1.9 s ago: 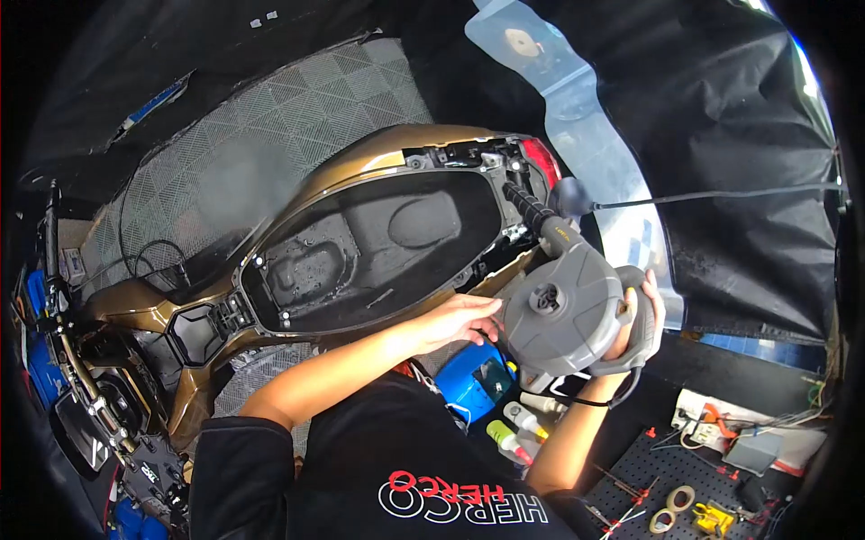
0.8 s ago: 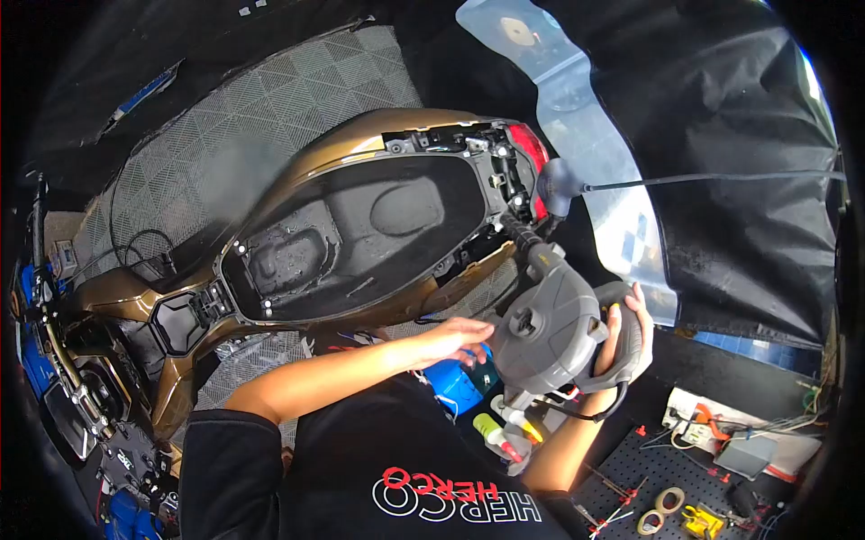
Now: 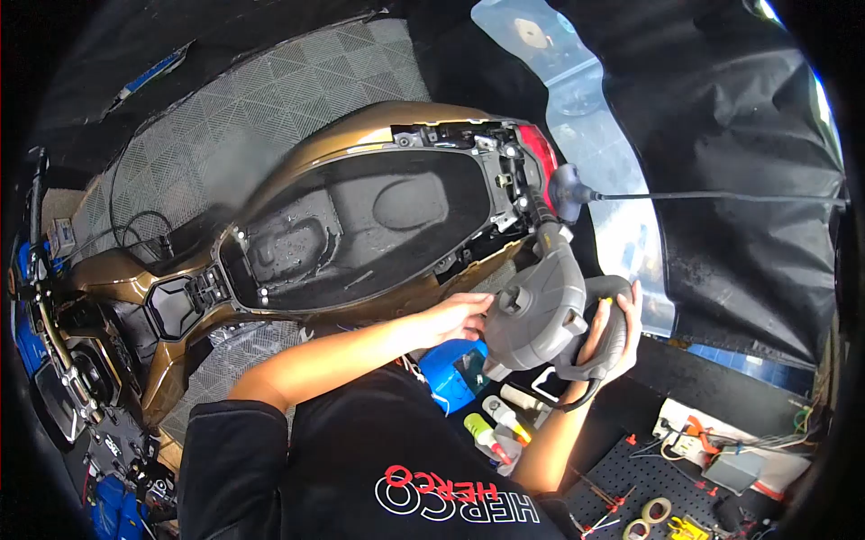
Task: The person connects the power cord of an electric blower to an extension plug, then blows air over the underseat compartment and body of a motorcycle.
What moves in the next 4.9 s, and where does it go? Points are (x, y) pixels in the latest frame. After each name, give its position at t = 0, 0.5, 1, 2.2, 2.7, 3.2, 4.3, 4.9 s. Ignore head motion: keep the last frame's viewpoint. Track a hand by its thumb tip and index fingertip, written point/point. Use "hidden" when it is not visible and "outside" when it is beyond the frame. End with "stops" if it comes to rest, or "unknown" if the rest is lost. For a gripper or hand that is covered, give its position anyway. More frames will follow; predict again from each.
grey electric blower: (541, 310) (518, 289) (499, 284) (516, 255) (513, 250) (542, 308) (605, 314) (614, 313)
left hand: (491, 299)/(499, 302) (474, 273)/(488, 279) (449, 275)/(466, 282) (442, 264)/(461, 249) (440, 254)/(458, 240) (481, 308)/(486, 297) (436, 242)/(426, 245) (425, 235)/(418, 240)
right hand: (606, 303)/(619, 296) (582, 279)/(596, 272) (557, 275)/(572, 268) (584, 246)/(600, 237) (585, 239)/(599, 234) (606, 300)/(620, 294) (642, 289)/(646, 279) (631, 275)/(634, 261)

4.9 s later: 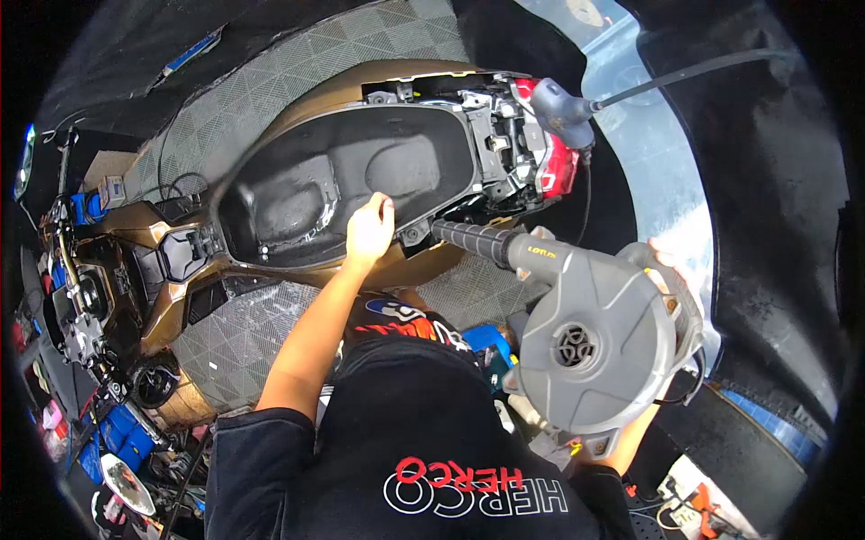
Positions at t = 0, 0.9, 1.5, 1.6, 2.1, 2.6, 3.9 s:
grey electric blower: (595, 337) (471, 333) (408, 255) (410, 243) (357, 202) (323, 218) (357, 270)
left hand: (390, 201)/(387, 207) (359, 224)/(362, 217) (294, 236)/(299, 233) (289, 238)/(293, 236) (281, 236)/(287, 235) (276, 239)/(284, 239) (283, 244)/(288, 245)
right hand: (633, 280)/(643, 257) (572, 258)/(586, 217) (474, 148)/(481, 107) (476, 136)/(486, 96) (405, 120)/(417, 71) (357, 134)/(358, 104) (370, 187)/(404, 145)

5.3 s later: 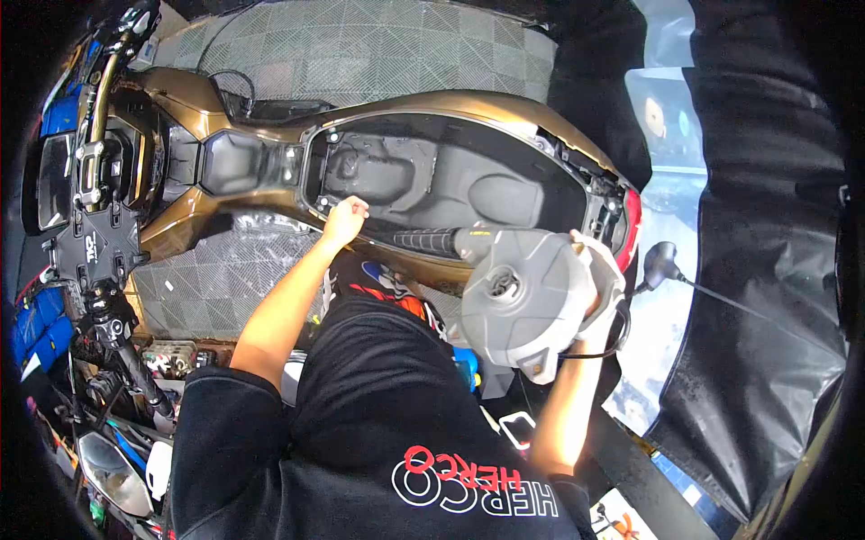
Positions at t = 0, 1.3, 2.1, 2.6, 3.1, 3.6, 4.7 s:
grey electric blower: (530, 294) (588, 324) (558, 268) (517, 242) (510, 244) (505, 245) (514, 279)
left hand: (362, 206)/(364, 207) (392, 216)/(393, 219) (382, 216)/(383, 219) stops
right hand: (605, 260)/(577, 236) (636, 297)/(643, 274) (618, 256)/(625, 237) (580, 229)/(594, 220) (576, 235)/(589, 225) (572, 237)/(583, 228) (575, 265)/(587, 257)

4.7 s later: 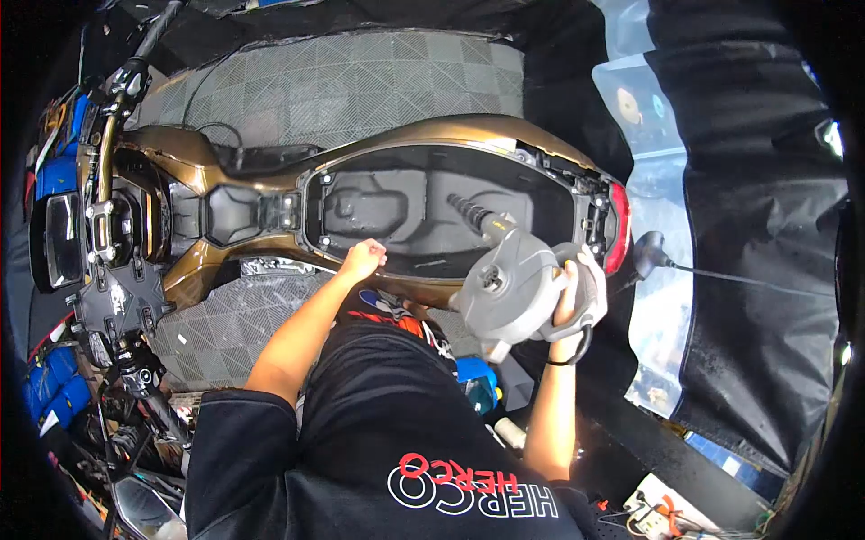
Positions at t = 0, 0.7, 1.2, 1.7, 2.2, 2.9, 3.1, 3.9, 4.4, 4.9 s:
grey electric blower: (515, 286) (557, 296) (556, 303) (529, 287) (514, 268) (556, 304) (567, 309) (538, 292) (470, 266) (430, 256)
left hand: (382, 249)/(382, 252) (376, 233)/(377, 234) (368, 228)/(370, 231) (358, 228)/(361, 231) (358, 231)/(360, 233) (362, 232)/(364, 235) (362, 231)/(364, 233) (357, 237)/(360, 238) stops
right hand: (569, 264)/(578, 254) (612, 269)/(619, 257) (612, 279)/(621, 269) (584, 259)/(585, 254) (568, 255)/(572, 248) (619, 287)/(628, 279) (633, 298)/(641, 291) (607, 278)/(615, 272) (529, 243)/(537, 232) (490, 218)/(495, 209)

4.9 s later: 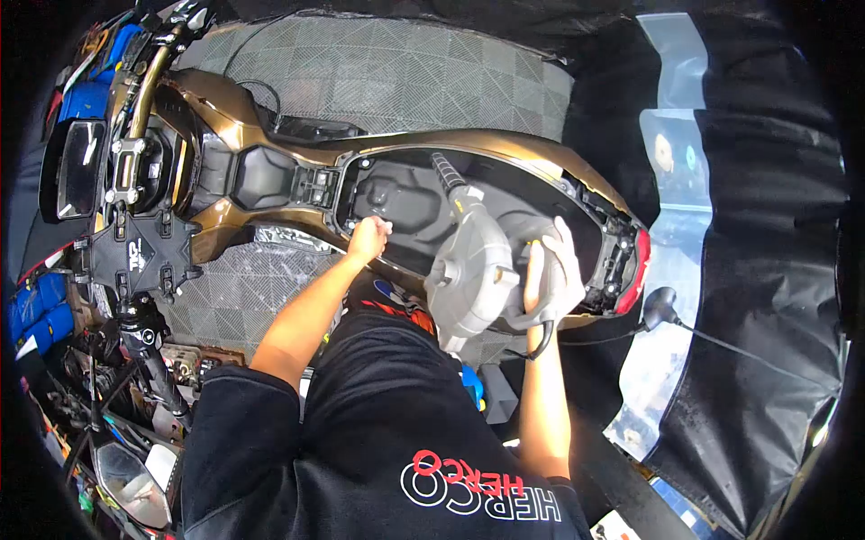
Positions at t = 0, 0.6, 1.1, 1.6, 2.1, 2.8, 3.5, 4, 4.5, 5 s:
grey electric blower: (473, 270) (446, 253) (512, 299) (542, 306) (515, 290) (502, 267) (525, 253) (536, 265) (579, 309) (596, 319)
left hand: (387, 226)/(388, 234) (386, 235)/(384, 244) (383, 245)/(381, 254) (337, 269)/(335, 279) (326, 271)/(326, 277) (325, 269)/(326, 274) (325, 266)/(327, 270) (328, 262)/(330, 267) (324, 263)/(327, 267) (369, 242)/(373, 235)
right hand: (538, 246)/(546, 239) (503, 230)/(509, 215) (572, 271)/(581, 263) (590, 293)/(596, 282) (563, 276)/(568, 265) (548, 253)/(551, 245) (573, 237)/(576, 227) (583, 253)/(586, 248) (619, 286)/(627, 265) (637, 310)/(651, 290)

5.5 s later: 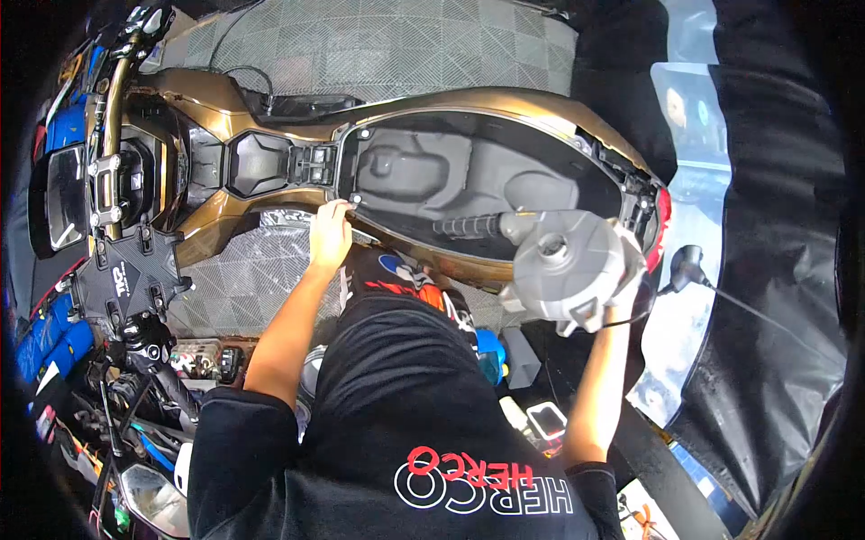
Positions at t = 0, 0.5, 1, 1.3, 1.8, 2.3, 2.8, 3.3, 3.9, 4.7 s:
grey electric blower: (568, 265) (526, 249) (531, 244) (537, 297) (633, 425) (628, 433) (643, 427) (653, 415) (607, 423) (539, 388)
left hand: (345, 221)/(348, 206) (327, 216)/(327, 202) (323, 238)/(322, 234) (338, 221)/(341, 217) (437, 216)/(433, 213) (575, 276)/(578, 269) (595, 271)/(604, 261) (588, 336)/(585, 333) (420, 328)/(411, 326) (589, 278)/(580, 262)
right hand: (612, 252)/(611, 231) (568, 224)/(569, 216) (580, 226)/(573, 210) (581, 258)/(589, 236) (692, 407)/(700, 395) (667, 434)/(675, 429) (660, 435)/(665, 433) (667, 418)/(672, 417) (629, 425)/(633, 421) (563, 393)/(569, 393)

